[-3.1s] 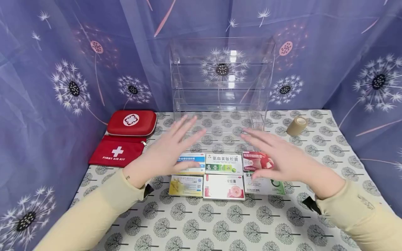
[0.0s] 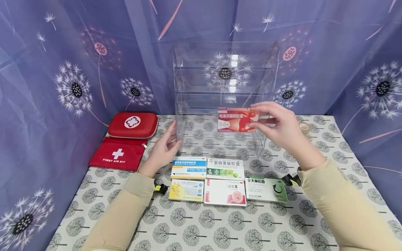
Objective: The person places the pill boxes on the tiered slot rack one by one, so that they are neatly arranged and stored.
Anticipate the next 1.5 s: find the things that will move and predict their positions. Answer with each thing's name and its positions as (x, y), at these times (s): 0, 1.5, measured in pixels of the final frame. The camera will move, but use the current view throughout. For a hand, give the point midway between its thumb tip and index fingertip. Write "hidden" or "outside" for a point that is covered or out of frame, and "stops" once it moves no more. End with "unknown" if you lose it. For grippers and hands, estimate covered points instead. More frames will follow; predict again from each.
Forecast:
red pill box: (237, 120) (207, 49)
right hand: (254, 117) (224, 43)

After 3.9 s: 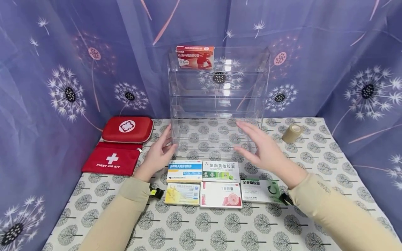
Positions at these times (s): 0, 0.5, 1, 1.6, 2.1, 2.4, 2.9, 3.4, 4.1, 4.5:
white and green pill box with black arc: (261, 191) (261, 191) (261, 191) (261, 188) (261, 184) (262, 183) (263, 163) (252, 128) (251, 50) (251, 28)
right hand: (239, 135) (251, 163) (261, 183) (264, 188) (265, 187) (269, 184) (275, 164) (265, 128) (269, 50) (269, 28)

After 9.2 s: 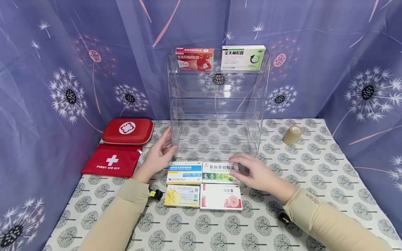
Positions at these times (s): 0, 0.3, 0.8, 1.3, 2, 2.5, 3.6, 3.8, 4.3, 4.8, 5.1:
white pill box with green picture strip: (220, 173) (220, 173) (221, 173) (221, 172) (222, 146) (211, 109) (204, 77) (200, 79) (195, 82) stops
right hand: (232, 168) (232, 169) (232, 174) (234, 171) (239, 143) (230, 110) (219, 75) (215, 77) (209, 81) stops

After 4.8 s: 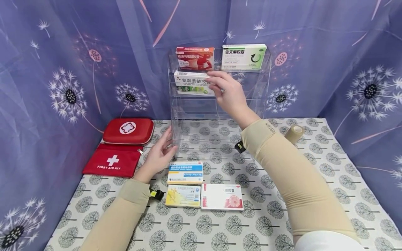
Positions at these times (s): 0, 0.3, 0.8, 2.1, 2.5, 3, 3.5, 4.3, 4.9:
white pill box with red stripe: (222, 197) (222, 197) (222, 197) (222, 197) (222, 197) (222, 197) (222, 197) (222, 199) (225, 176)
right hand: (209, 82) (209, 82) (213, 81) (232, 134) (229, 159) (230, 184) (233, 196) (235, 198) (244, 173)

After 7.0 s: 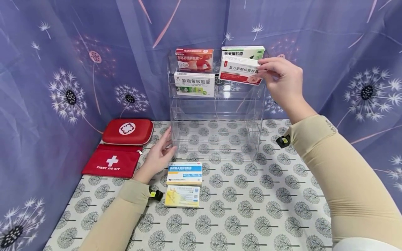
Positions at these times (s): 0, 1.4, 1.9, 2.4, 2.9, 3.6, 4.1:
white pill box with red stripe: (242, 70) (236, 84) stops
right hand: (258, 69) (252, 82) (251, 83) (243, 93) (217, 128) (197, 161) (196, 168)

